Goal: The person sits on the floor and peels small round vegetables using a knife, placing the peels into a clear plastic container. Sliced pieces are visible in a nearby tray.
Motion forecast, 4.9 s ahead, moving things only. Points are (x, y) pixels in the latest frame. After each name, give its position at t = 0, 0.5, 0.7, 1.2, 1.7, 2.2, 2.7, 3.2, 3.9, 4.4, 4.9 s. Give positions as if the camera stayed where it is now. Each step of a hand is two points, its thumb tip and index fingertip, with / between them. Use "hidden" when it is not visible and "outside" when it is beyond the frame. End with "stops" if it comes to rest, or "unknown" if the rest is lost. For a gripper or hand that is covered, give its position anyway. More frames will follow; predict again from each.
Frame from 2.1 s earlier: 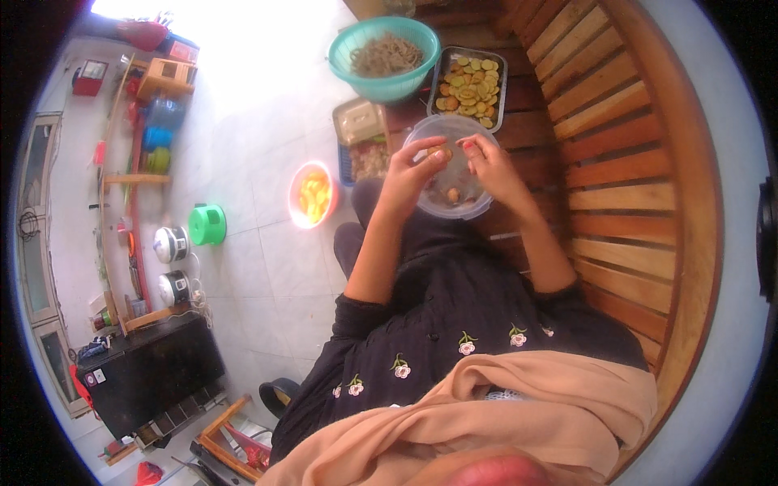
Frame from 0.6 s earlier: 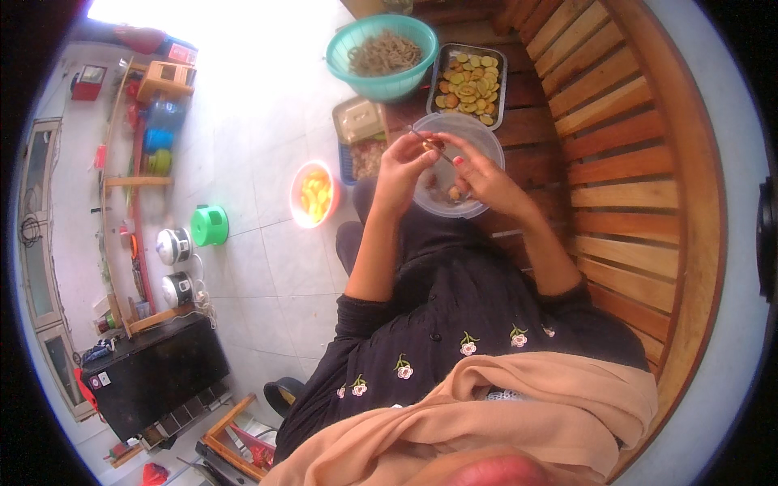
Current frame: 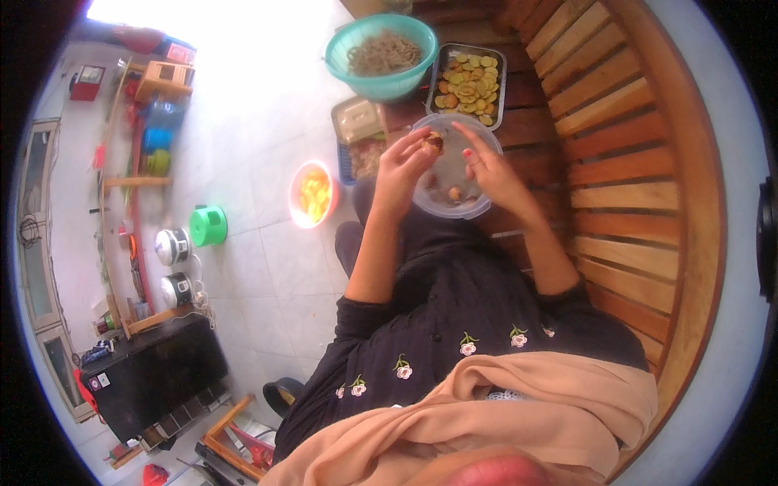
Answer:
kitchen knife with brown handle: (464, 153) (440, 152) (460, 144) (449, 141) (449, 157) (454, 150) (449, 138) (461, 142) (456, 147) (446, 151) (451, 152)
left hand: (430, 150)/(427, 130) (428, 150)/(426, 137) (430, 150)/(429, 138) (427, 150)/(427, 139) (429, 146)/(425, 137) (430, 149)/(426, 143) (432, 154)/(431, 148) (437, 155)/(435, 147) (428, 153)/(425, 142) (438, 157)/(436, 149) (427, 152)/(426, 143)
right hand: (465, 151)/(456, 130) (448, 159)/(442, 136) (457, 147)/(451, 126) (453, 151)/(452, 128) (450, 162)/(441, 134) (456, 152)/(447, 132) (453, 148)/(450, 132) (460, 145)/(455, 129) (460, 147)/(454, 128) (454, 158)/(444, 138) (456, 156)/(452, 143)

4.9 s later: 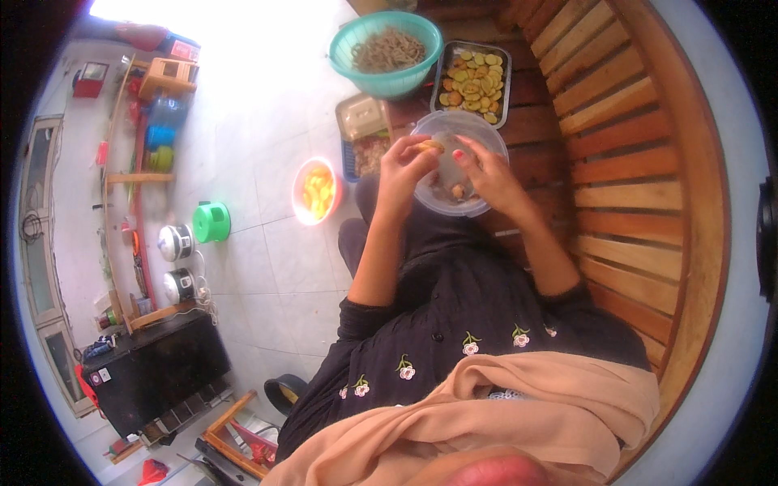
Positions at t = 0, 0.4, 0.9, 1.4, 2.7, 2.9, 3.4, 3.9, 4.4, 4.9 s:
kitchen knife with brown handle: (455, 149) (462, 150) (473, 158) (465, 133) (493, 122) (488, 80) (507, 124) (511, 133) (508, 131) (514, 136)
round yellow seed with brown skin: (432, 147) (430, 149) (430, 152) (445, 153) (479, 123) (482, 88) hidden hidden hidden hidden
left hand: (430, 150)/(430, 140) (421, 148)/(427, 136) (421, 149)/(424, 142) (436, 157)/(437, 144) (442, 148)/(441, 132) (442, 146)/(443, 130) (449, 143)/(448, 139) (459, 143)/(463, 145) (469, 154)/(465, 148) (461, 153)/(453, 132)
right hand: (459, 154)/(456, 141) (467, 166)/(460, 134) (464, 166)/(463, 151) (451, 149)/(448, 148) (473, 118)/(479, 113) (476, 83)/(486, 76) (496, 125)/(479, 129) (497, 127)/(484, 132) (490, 132)/(480, 133) (487, 140)/(484, 136)

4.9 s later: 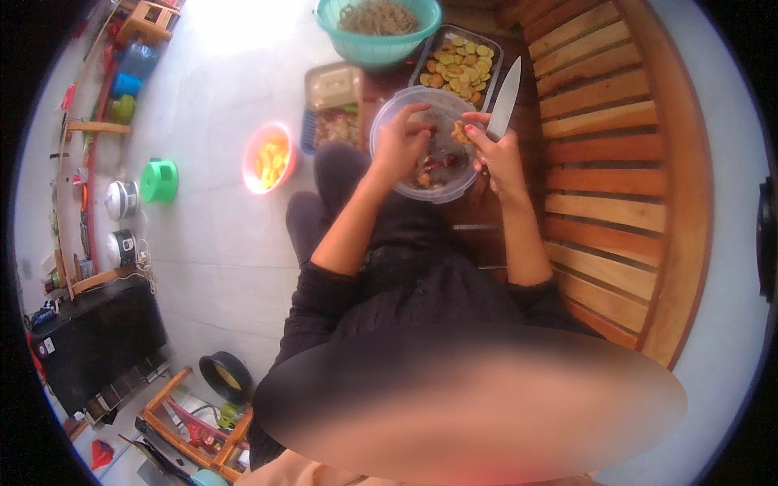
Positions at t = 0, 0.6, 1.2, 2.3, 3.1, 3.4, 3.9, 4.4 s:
kitchen knife with brown handle: (497, 128) (503, 129) (503, 123) (476, 111) (453, 131) (459, 132) (463, 125) (466, 118)
left hand: (436, 136)/(431, 112) (447, 129)/(446, 126) (464, 146)/(464, 131) (439, 149)/(440, 138) (437, 123)/(439, 104) (437, 123)/(438, 107) stops
right hand: (468, 127)/(465, 122) (485, 120)/(469, 129) (479, 123)/(466, 125) (481, 108)/(455, 114) (458, 138)/(450, 113) (460, 130)/(450, 106) (470, 129)/(463, 115) (470, 123)/(455, 113)

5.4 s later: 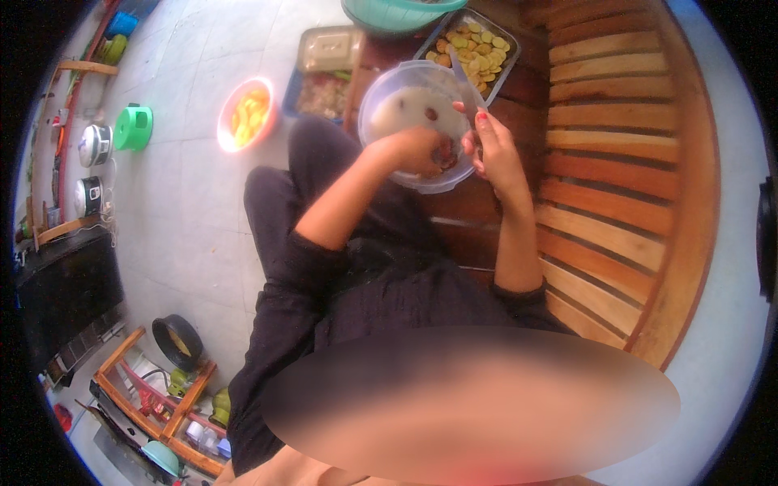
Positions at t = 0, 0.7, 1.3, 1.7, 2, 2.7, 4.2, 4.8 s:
kitchen knife with brown handle: (474, 112) (480, 114) (468, 124) (445, 113) (444, 110) (461, 94) (459, 82) (477, 96)
mottled yellow-brown seed: hidden (445, 116) (450, 103) (452, 101) (452, 98) (458, 106) (453, 111) (441, 89)
left hand: (435, 172)/(443, 160) (448, 118)/(450, 101) (443, 104)/(442, 96) (439, 99)/(442, 93) (440, 99)/(443, 93) (451, 101)/(451, 102) (449, 112)/(448, 110) (433, 91)/(432, 88)
right hand: (479, 112)/(456, 107) (488, 110)/(467, 99) (468, 120)/(465, 96) (450, 130)/(460, 80) (445, 125)/(461, 77) (465, 99)/(461, 90) (459, 88)/(453, 101) (486, 99)/(463, 85)

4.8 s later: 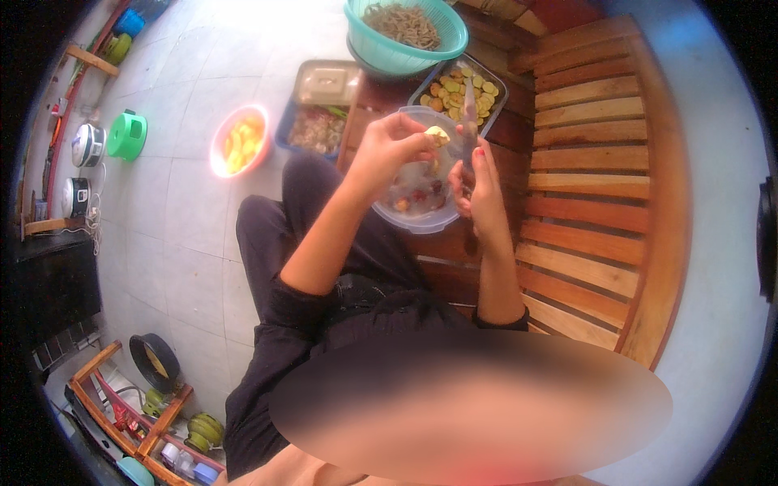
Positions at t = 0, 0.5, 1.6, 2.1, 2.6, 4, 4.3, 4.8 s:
kitchen knife with brown handle: (469, 143) (440, 151) (459, 157) (447, 160) (467, 176) (469, 157) stops
mottled yellow-brown seed: (436, 136) (436, 134) (433, 130) (425, 133) (429, 128) (432, 158) hidden hidden
left hand: (429, 137)/(428, 135) (430, 133)/(426, 127) (420, 131)/(428, 125) (426, 138)/(423, 127) (419, 126)/(424, 128) (405, 174)/(409, 172) (420, 175)/(426, 169) (409, 177)/(420, 159)
right hand: (478, 148)/(457, 132) (444, 166)/(447, 126) (461, 151)/(452, 137) (450, 161)/(442, 131) (447, 167)/(447, 164) (478, 150)/(448, 148) (484, 149)/(451, 147) (485, 149)/(452, 147)

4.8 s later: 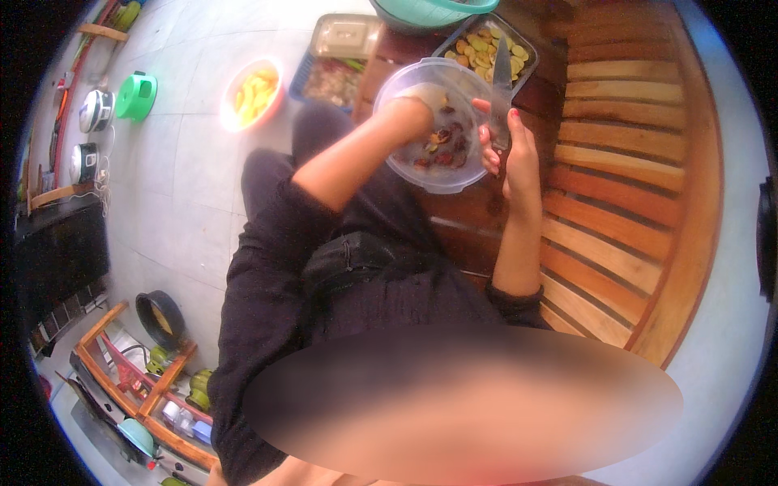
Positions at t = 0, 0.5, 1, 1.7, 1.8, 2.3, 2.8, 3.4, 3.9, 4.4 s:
kitchen knife with brown handle: (500, 119) (500, 121) (473, 128) (473, 127) (472, 124) (481, 123) (482, 118) (475, 119) stops
round orange-yellow seed with dark skin: hidden hidden (459, 106) (464, 100) (462, 99) (460, 99) (461, 101) (450, 102) (451, 94) (445, 86)
left hand: (428, 134)/(441, 117) (432, 150)/(444, 129) (460, 124)/(464, 100) (457, 106)/(462, 93) (457, 109)/(462, 93) (451, 102)/(459, 84) (454, 111)/(457, 88) (446, 103)/(447, 83) (445, 92)/(449, 76) (447, 97)/(450, 74)
right hand: (513, 109)/(476, 104) (514, 109)/(478, 104) (479, 122)/(471, 99) (479, 131)/(471, 98) (481, 127)/(473, 93) (484, 122)/(479, 107) (485, 114)/(480, 92) (478, 115)/(482, 87) (486, 113)/(471, 94) (477, 116)/(466, 94)

